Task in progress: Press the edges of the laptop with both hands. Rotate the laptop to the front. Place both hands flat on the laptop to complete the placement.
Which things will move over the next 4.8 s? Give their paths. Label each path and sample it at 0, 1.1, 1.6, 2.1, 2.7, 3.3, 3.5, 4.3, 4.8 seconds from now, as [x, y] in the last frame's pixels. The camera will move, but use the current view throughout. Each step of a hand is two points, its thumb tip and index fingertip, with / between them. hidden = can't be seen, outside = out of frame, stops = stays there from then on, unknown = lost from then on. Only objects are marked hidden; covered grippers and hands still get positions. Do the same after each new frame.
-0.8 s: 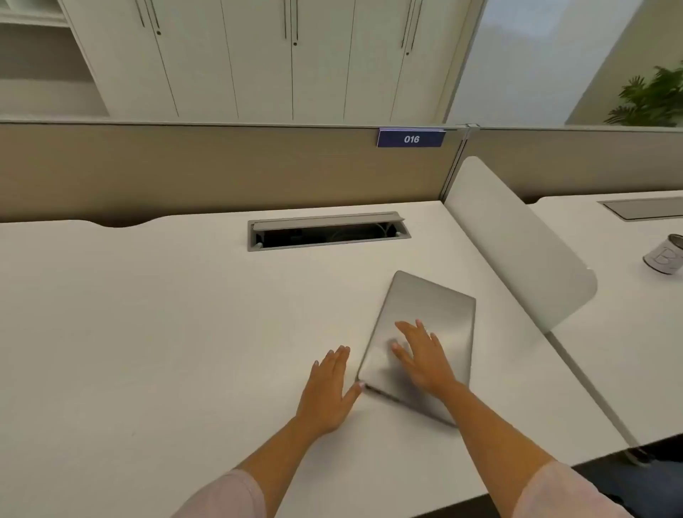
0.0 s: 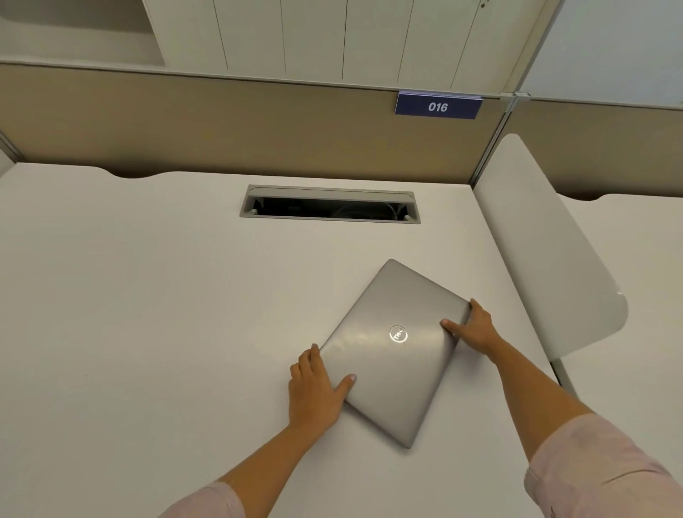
silver Dell laptop: [397, 337] [341, 326] [263, 313] [248, 306] [244, 304] [242, 302] [236, 299] stops
left hand: [353, 370]/[312, 342] [283, 350]/[253, 348] [202, 333]/[174, 327] [190, 322]/[161, 316] [252, 378]/[216, 329] [225, 377]/[210, 315] [206, 373]/[203, 306] [183, 354]/[194, 328] [182, 345]/[193, 327]
right hand: [438, 322]/[471, 304] [381, 307]/[415, 294] [308, 302]/[349, 293] [295, 298]/[334, 292] [285, 297]/[309, 272] [286, 301]/[315, 280] [282, 307]/[315, 288] [251, 343]/[262, 310] [250, 345]/[265, 313]

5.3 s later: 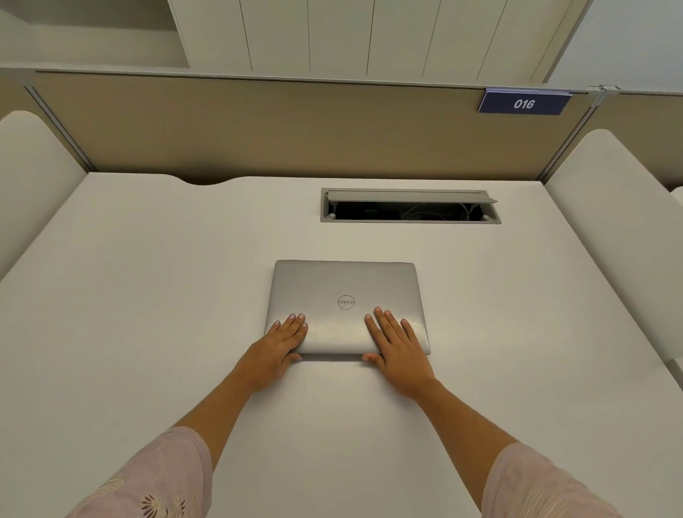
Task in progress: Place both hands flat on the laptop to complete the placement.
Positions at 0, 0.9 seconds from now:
left hand: [299, 351]/[305, 320] [309, 393]/[307, 355]
right hand: [364, 351]/[371, 318] [343, 384]/[349, 348]

